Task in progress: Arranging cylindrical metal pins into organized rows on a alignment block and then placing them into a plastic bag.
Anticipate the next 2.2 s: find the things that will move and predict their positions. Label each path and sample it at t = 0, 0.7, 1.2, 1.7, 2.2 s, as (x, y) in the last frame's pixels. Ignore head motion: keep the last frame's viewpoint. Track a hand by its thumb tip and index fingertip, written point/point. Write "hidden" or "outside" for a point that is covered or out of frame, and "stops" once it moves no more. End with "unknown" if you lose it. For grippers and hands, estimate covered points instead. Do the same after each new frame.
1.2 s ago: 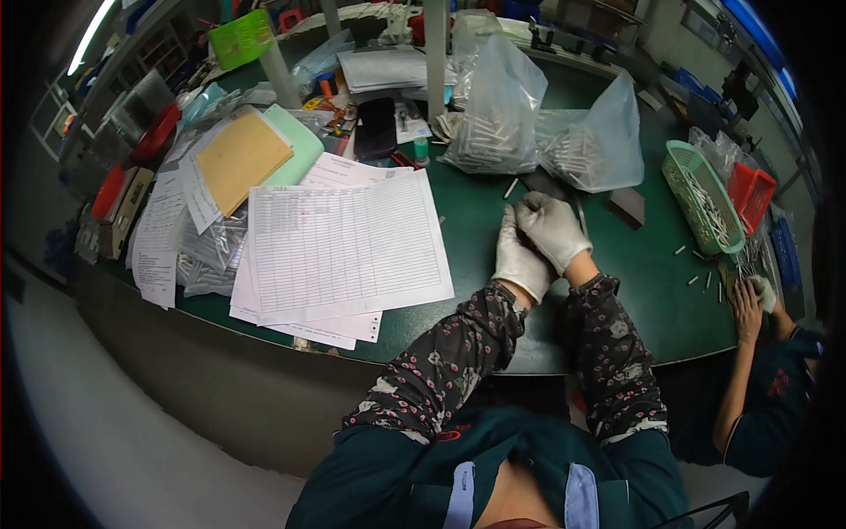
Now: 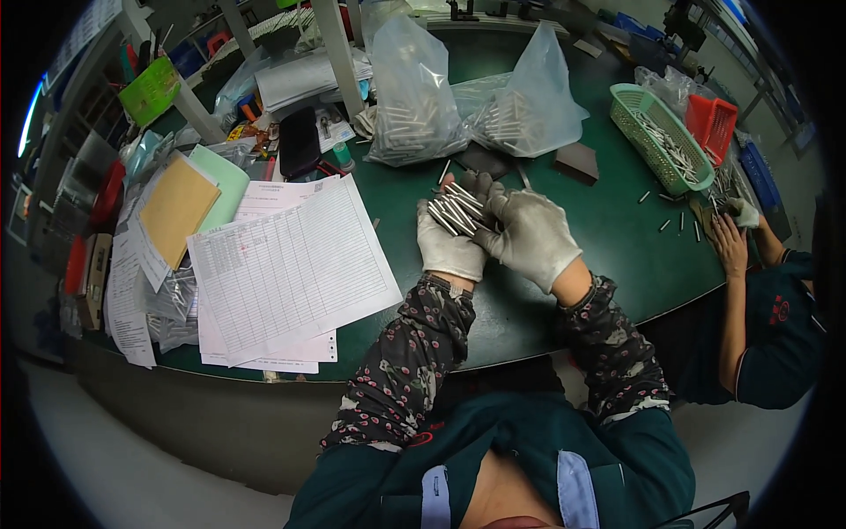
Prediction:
left hand: (416, 202)/(450, 173) (425, 200)/(459, 179) (426, 192)/(462, 167) (419, 198)/(469, 174) (411, 203)/(462, 187)
right hand: (480, 231)/(495, 216) (458, 161)/(481, 144) (419, 193)/(450, 169) (423, 198)/(450, 170) (463, 163)/(465, 147)

